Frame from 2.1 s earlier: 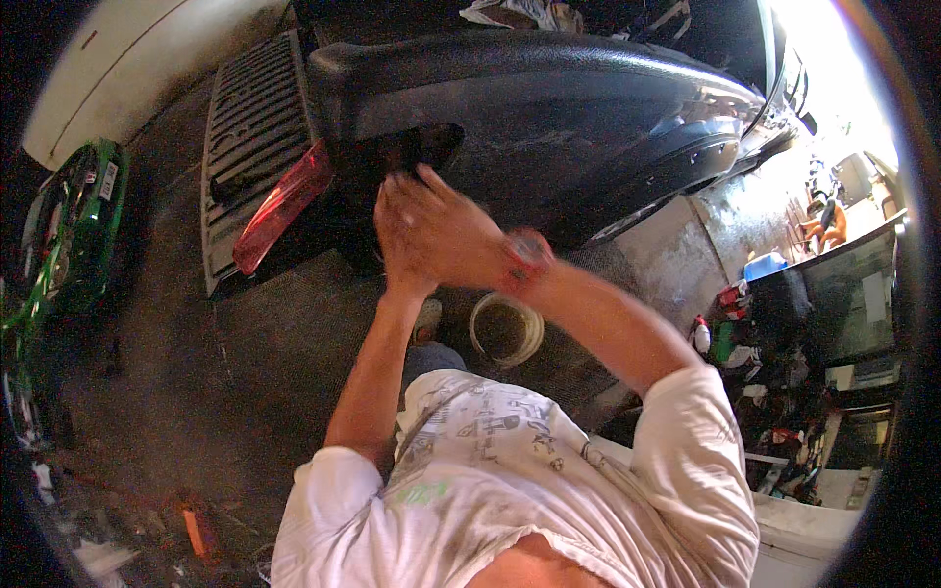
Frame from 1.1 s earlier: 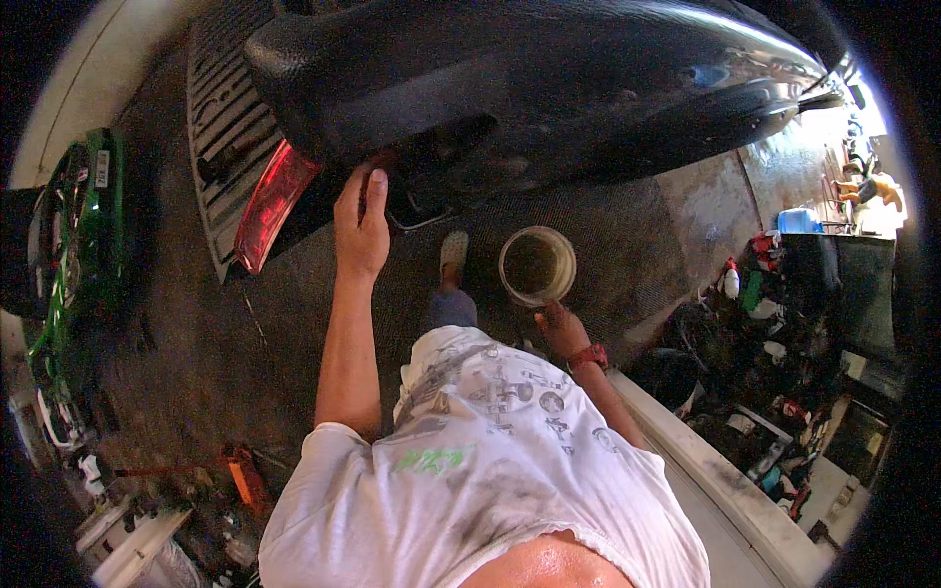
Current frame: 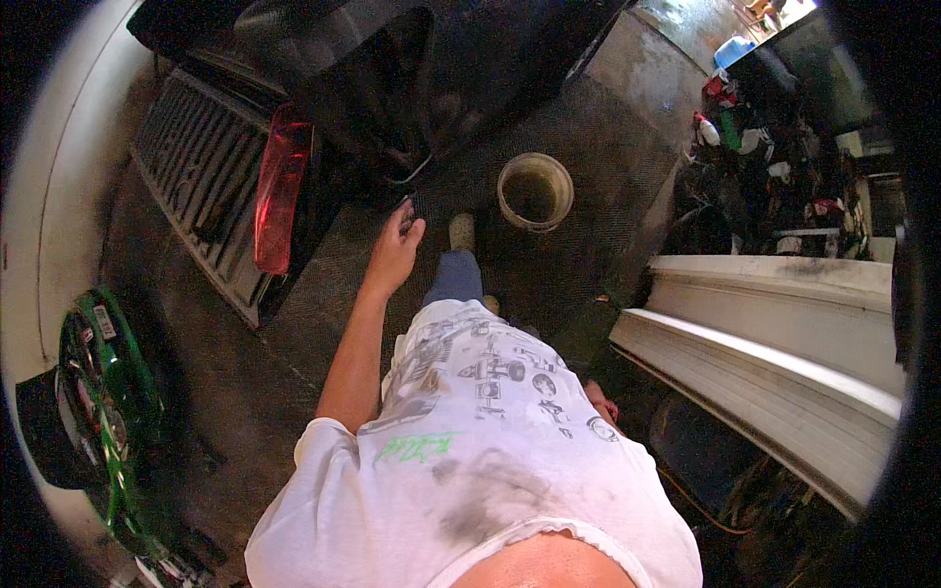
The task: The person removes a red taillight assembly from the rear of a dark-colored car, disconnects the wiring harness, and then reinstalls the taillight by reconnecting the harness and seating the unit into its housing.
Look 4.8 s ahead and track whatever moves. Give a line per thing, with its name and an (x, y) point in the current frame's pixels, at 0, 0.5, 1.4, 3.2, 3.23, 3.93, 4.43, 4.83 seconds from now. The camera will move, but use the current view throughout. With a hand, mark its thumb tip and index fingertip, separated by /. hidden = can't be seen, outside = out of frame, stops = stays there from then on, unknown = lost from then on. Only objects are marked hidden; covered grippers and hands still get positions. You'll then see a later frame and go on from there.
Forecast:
red taillight assembly: (282, 188) (282, 188) (282, 188) (245, 236) (245, 234) (265, 259) (256, 270) (287, 300)
left hand: (421, 222)/(409, 204) (404, 279)/(396, 256) (202, 210)/(211, 200) (201, 226)/(233, 222) (204, 225)/(237, 222) (227, 240)/(266, 237) (241, 297)/(265, 281) (262, 323)/(264, 297)
right hand: (572, 377)/(577, 374) (557, 356)/(564, 359) (425, 323)/(447, 319) (314, 345)/(335, 329) (289, 337)/(310, 314) (240, 322)/(264, 284) (274, 359)/(263, 319) (286, 358)/(293, 332)

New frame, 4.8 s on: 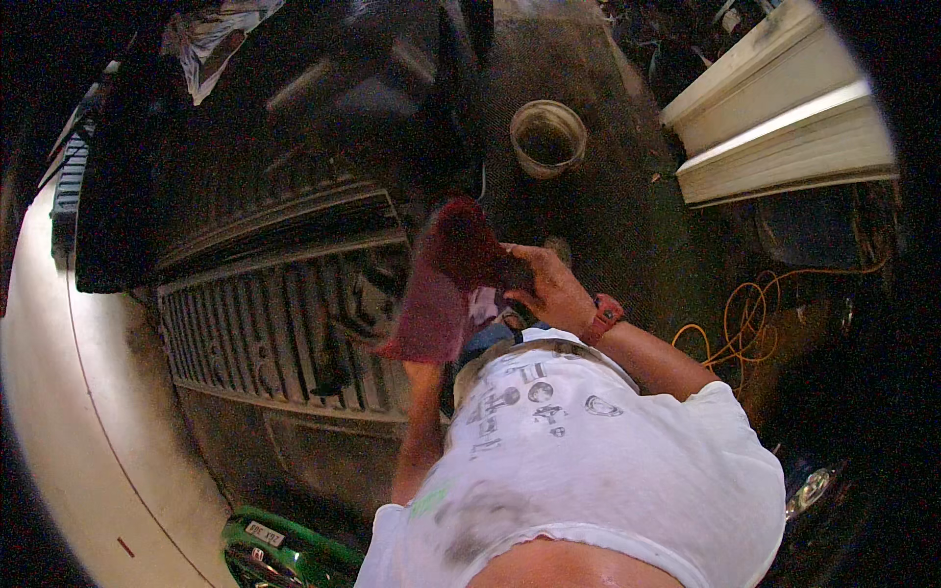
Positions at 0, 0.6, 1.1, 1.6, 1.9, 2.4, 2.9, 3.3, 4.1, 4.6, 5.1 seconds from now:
red taillight assembly: (448, 279) (459, 337) (479, 331) (487, 323) (492, 319) (512, 326) (517, 323) (517, 323) (515, 322) (510, 321) (499, 326)
wiring harness with white connector: hidden (454, 239) (454, 239) (463, 240) (476, 241) (498, 238) (505, 240) (504, 247) (503, 240) (497, 240) (487, 246)
left hand: (437, 322)/(418, 303) (473, 379)/(452, 364) (504, 387)/(484, 379) (520, 374)/(490, 364) (433, 360)/(443, 331) (365, 366)/(419, 327) (369, 369)/(426, 327) (368, 372)/(426, 329) (366, 370)/(423, 326) (363, 361)/(422, 320) (357, 366)/(416, 328)
right hand: (509, 298)/(506, 250) (521, 262)/(496, 236) (514, 244)/(500, 227) (491, 203)/(472, 196) (490, 210)/(471, 210) (514, 212)/(499, 215) (518, 210)/(505, 207) (478, 231)/(477, 231) (484, 218)/(471, 218) (487, 216)/(471, 216) (511, 221)/(495, 219)

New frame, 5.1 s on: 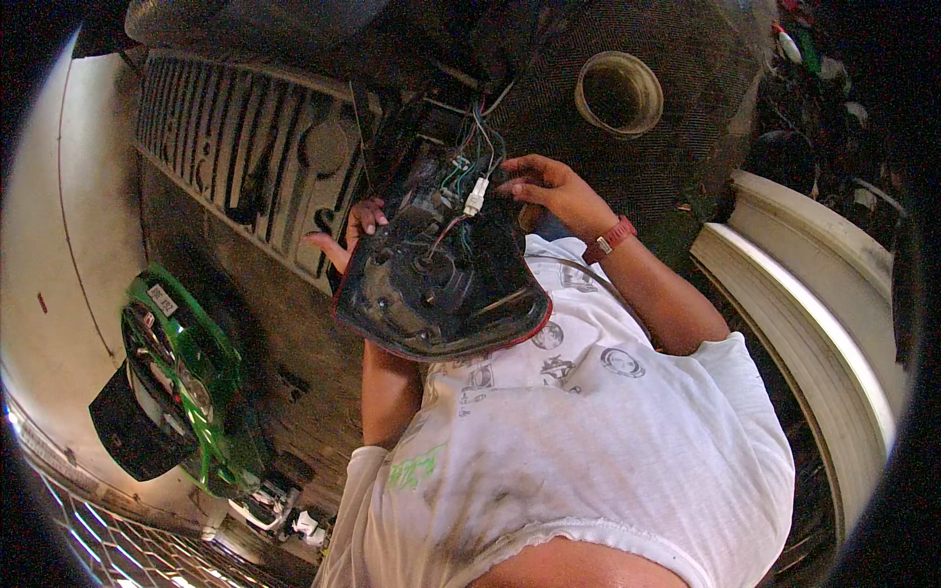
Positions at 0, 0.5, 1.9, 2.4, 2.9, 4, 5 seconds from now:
red taillight assembly: (438, 270) (441, 268) (473, 266) (416, 228) (475, 78) (484, 22) (397, 49)
wiring harness with white connector: (478, 193) (479, 189) (523, 236) (486, 145) hidden hidden hidden
left hand: (299, 242)/(365, 234) (299, 236)/(365, 228) (353, 206)/(412, 216) (324, 220)/(419, 175) (288, 122)/(355, 62) (309, 90)/(349, 63) (502, 110)/(339, 91)
right hand: (514, 191)/(505, 172) (520, 190)/(515, 169) (537, 146)/(540, 133) (561, 242)/(561, 164) (506, 148)/(562, 82) (515, 98)/(572, 33) (515, 109)/(510, 106)

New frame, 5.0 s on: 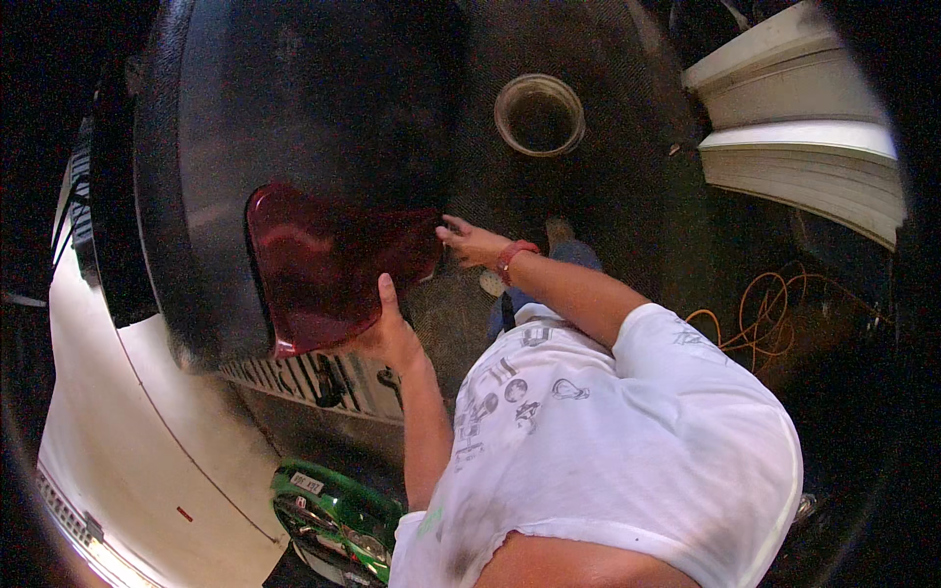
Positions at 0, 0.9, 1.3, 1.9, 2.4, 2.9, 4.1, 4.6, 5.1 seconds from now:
red taillight assembly: (332, 265) (321, 282) (320, 278) (337, 270) (321, 288) (324, 296) (335, 267) (327, 297) (336, 262)
left hand: (387, 276)/(312, 319) (382, 283)/(332, 291) (375, 285)/(320, 292) (392, 283)/(351, 290) (387, 282)/(346, 282) (385, 282)/(343, 282) (390, 284)/(333, 289) (388, 279)/(332, 282) (387, 288)/(329, 290)
right hand: (437, 232)/(446, 222) (414, 234)/(430, 222) (415, 224)/(432, 212) (416, 78)/(460, 26) (241, 161)/(289, 62) (126, 168)/(141, 55) (175, 153)/(203, 50) (189, 201)/(187, 126) (575, 74)/(593, 64)

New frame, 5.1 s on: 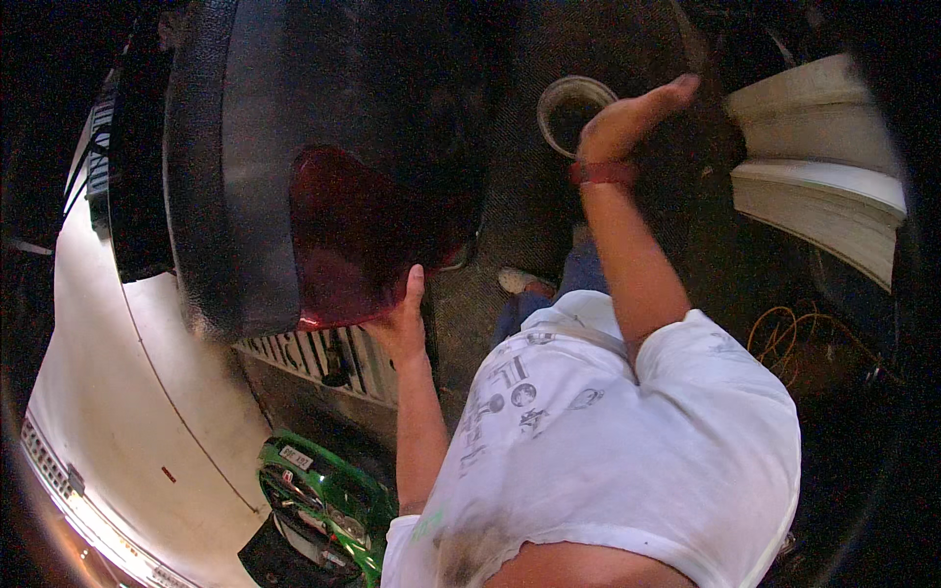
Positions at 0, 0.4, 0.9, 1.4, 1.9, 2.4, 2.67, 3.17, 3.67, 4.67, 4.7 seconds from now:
red taillight assembly: (365, 238) (362, 239) (364, 242) (379, 226) (399, 217) (399, 211) (403, 208) (398, 187) (402, 176) (402, 250) (396, 253)
left hand: (415, 272)/(353, 267) (416, 272)/(362, 266) (423, 273)/(358, 268) (433, 267)/(356, 272) (441, 264)/(364, 263) (438, 256)/(346, 281) (438, 256)/(347, 281) (440, 254)/(347, 278) (446, 243)/(350, 268) (439, 255)/(361, 273) (427, 258)/(360, 277)
right hand: (636, 81)/(652, 74) (531, 111)/(550, 105) (486, 113)/(501, 112) unknown

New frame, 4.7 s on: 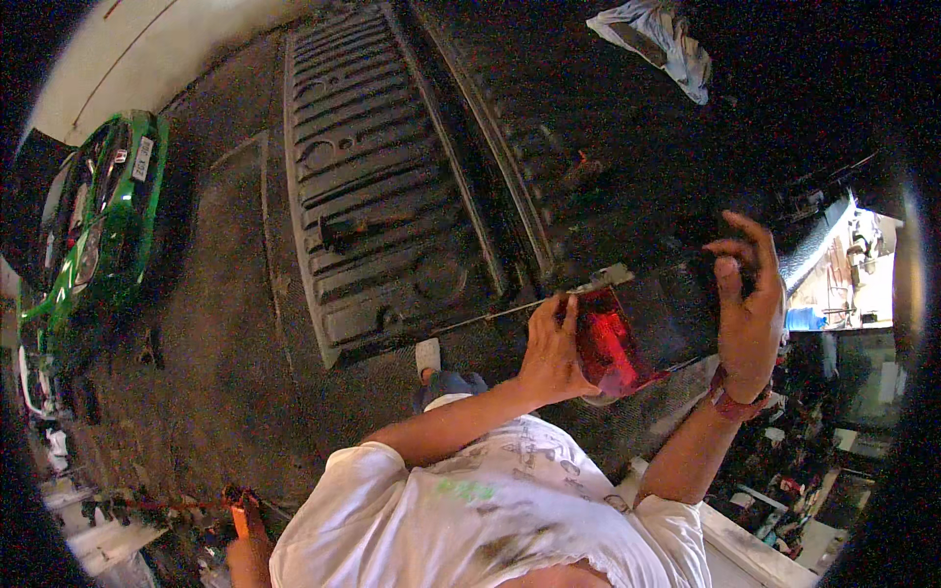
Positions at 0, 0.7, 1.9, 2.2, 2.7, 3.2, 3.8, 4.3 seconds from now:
red taillight assembly: (615, 343) (662, 327) (613, 311) (597, 298) (597, 295) (602, 322) (591, 321) (632, 349)
left hand: (609, 365)/(570, 299) (601, 372)/(586, 308) (592, 368)/(589, 308) (579, 359)/(570, 299) (574, 371)/(566, 314) (581, 389)/(580, 334) (564, 390)/(556, 315) (577, 389)/(560, 295)
right hand: (710, 253)/(727, 218) (662, 456)/(718, 402) (594, 375)/(587, 374) (624, 369)/(609, 365) (646, 355)/(625, 360) (640, 387)/(625, 382) (652, 374)/(637, 367) (657, 380)/(666, 367)

